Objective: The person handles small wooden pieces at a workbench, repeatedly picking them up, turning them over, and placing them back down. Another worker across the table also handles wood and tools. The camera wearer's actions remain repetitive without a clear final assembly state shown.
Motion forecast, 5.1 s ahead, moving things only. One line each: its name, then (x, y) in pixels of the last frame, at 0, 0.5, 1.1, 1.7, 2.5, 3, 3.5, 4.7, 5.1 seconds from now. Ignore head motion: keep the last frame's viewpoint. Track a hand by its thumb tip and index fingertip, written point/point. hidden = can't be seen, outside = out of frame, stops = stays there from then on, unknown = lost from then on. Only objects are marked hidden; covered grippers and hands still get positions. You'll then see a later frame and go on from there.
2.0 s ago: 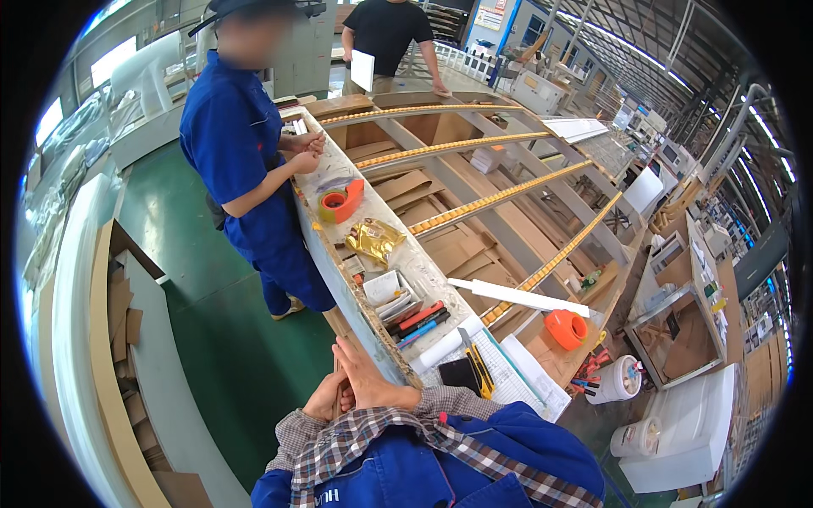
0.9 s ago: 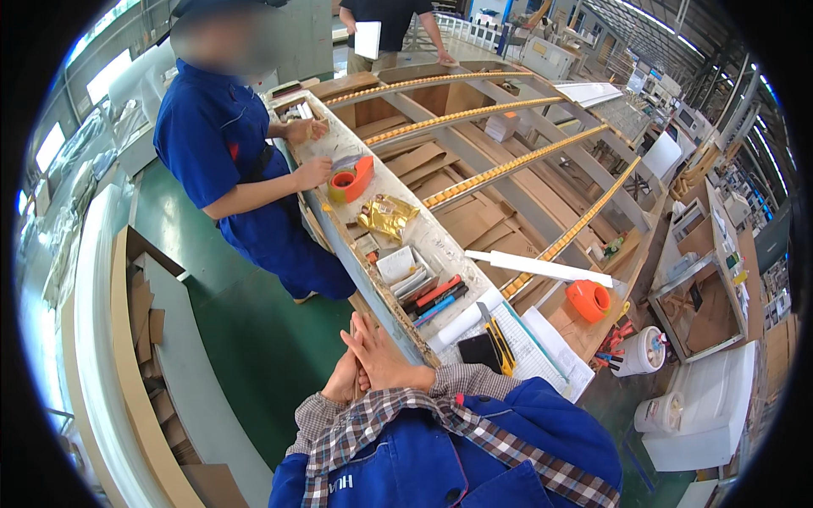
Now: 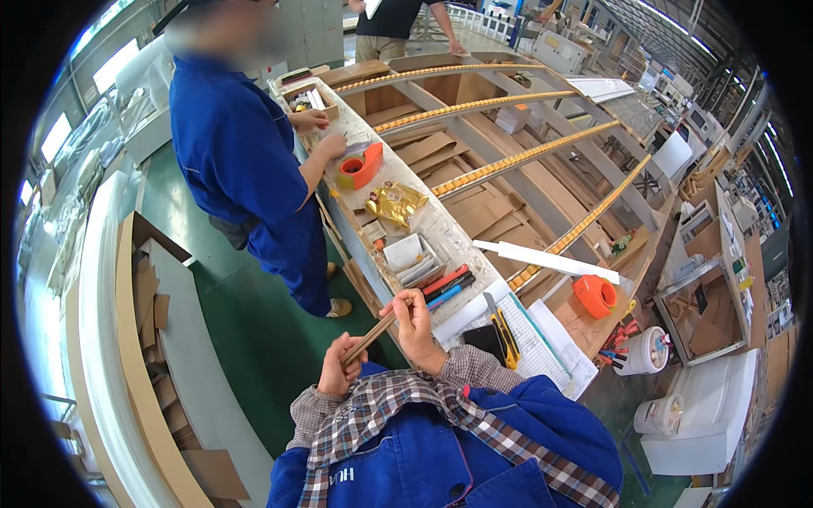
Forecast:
stack of narrow brown strips: (368, 338) (407, 314) (411, 314) (418, 311) (415, 315) (413, 326) (417, 325) (426, 330) (429, 327)
left hand: (341, 332)/(366, 343) (366, 299)/(387, 306) (397, 309)/(402, 326) (411, 324)/(408, 339) (409, 332)/(415, 344) (414, 336)/(403, 352) (415, 338)/(401, 328) (418, 353)/(402, 347) (418, 350)/(412, 352)
right hand: (396, 301)/(395, 300) (434, 287)/(434, 284) (436, 287)/(434, 284) (435, 284)/(434, 274) (425, 289)/(428, 285) (423, 290)/(431, 296) (433, 293)/(438, 304) (449, 317)/(441, 310) (446, 319)/(440, 303)

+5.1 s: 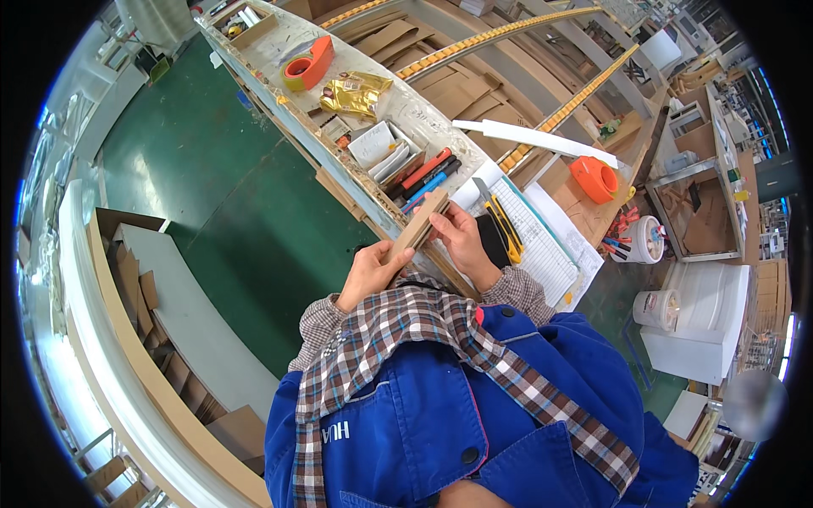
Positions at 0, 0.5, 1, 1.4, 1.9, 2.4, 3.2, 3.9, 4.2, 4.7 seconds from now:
stack of narrow brown strips: (417, 226) (414, 230) (411, 224) (411, 225) (413, 226) (416, 225) (414, 229) (402, 216) stops
left hand: (409, 254)/(403, 256) (406, 260)/(392, 229) (395, 239)/(390, 235) (394, 236)/(389, 238) (399, 237)/(393, 238) (381, 232)/(384, 249) (375, 223)/(373, 242) (379, 199)/(366, 179) (390, 195)/(372, 176) (388, 191)/(378, 175)
right hand: (435, 214)/(425, 196) (440, 207)/(446, 184) (451, 204)/(446, 185) (452, 203)/(443, 194) (453, 199)/(445, 200) (453, 201)/(446, 202) (443, 235)/(445, 219) (421, 247)/(432, 242) (420, 247)/(430, 240) (415, 243)/(414, 216)

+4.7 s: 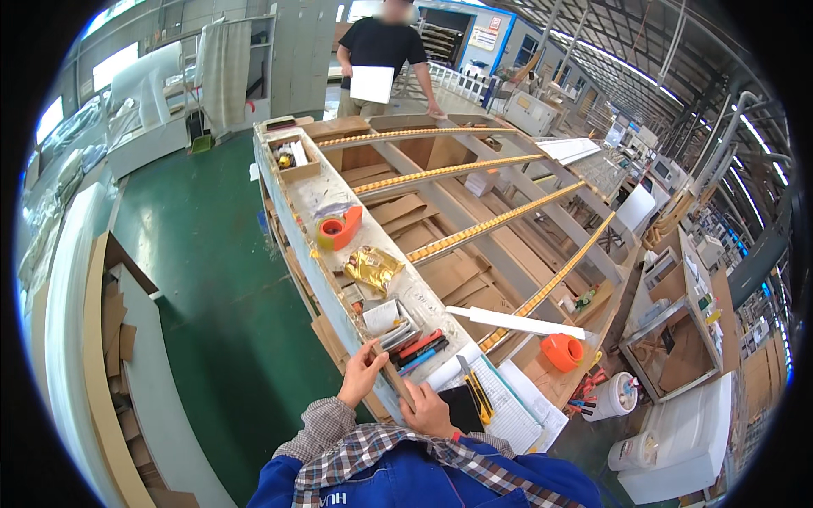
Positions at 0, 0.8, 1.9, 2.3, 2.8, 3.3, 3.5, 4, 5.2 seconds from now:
left hand: (386, 356)/(378, 340) (383, 352)/(381, 342) (381, 352)/(378, 340) (381, 352)/(377, 340) (375, 338)/(371, 328) (375, 339)/(369, 329) (379, 341)/(369, 329) (374, 340)/(373, 322) outside
right hand: (402, 401)/(405, 379) (395, 410)/(401, 377) (407, 418)/(414, 397) (405, 416)/(423, 413) (400, 402)/(413, 400) stops

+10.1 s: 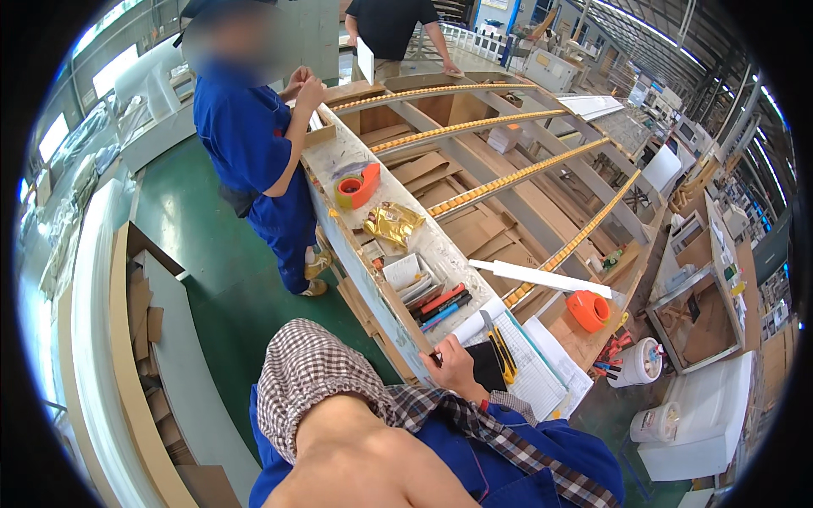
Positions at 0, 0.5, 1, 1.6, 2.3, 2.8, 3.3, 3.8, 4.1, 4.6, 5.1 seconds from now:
stack of narrow brown strips: (410, 325) (412, 324) (414, 324) (407, 320) (411, 325) (409, 325) (411, 323) (405, 323) (396, 332) (388, 350) (405, 351)
left hand: outside outside (322, 341)/(358, 283) (380, 282)/(383, 272) (385, 286)/(388, 276) (396, 294)/(392, 281) (398, 298)/(391, 282) (393, 299)/(388, 285) (384, 312)/(373, 294) (359, 313)/(366, 318) (376, 332)/(376, 345)
right hand: (422, 356)/(437, 354) (423, 354)/(437, 352) (426, 354)/(439, 353) (424, 354)/(438, 353) (425, 355)/(438, 355) (425, 354)/(437, 352) (416, 355)/(431, 333) (416, 348)/(421, 332) (408, 357)/(412, 339) (402, 368)/(403, 350) (428, 362)/(422, 340)

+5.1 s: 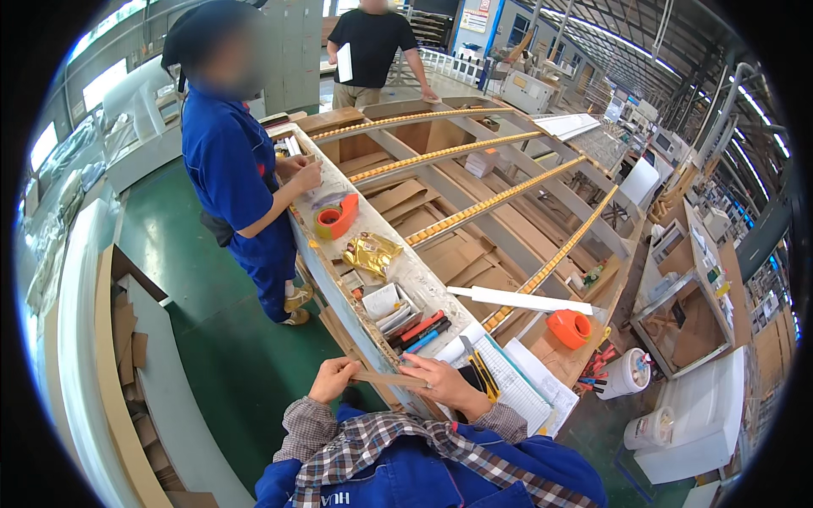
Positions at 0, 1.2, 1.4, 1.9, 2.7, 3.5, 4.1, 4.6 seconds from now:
left hand: (357, 361)/(358, 374) (357, 367)/(363, 375) (360, 367)/(366, 372) (360, 370)/(365, 383) (389, 393)/(375, 387) stops
right hand: (411, 389)/(403, 368) (410, 350)/(413, 356) (412, 347)/(414, 351) (411, 343)/(412, 347) (413, 350)/(412, 352) stops

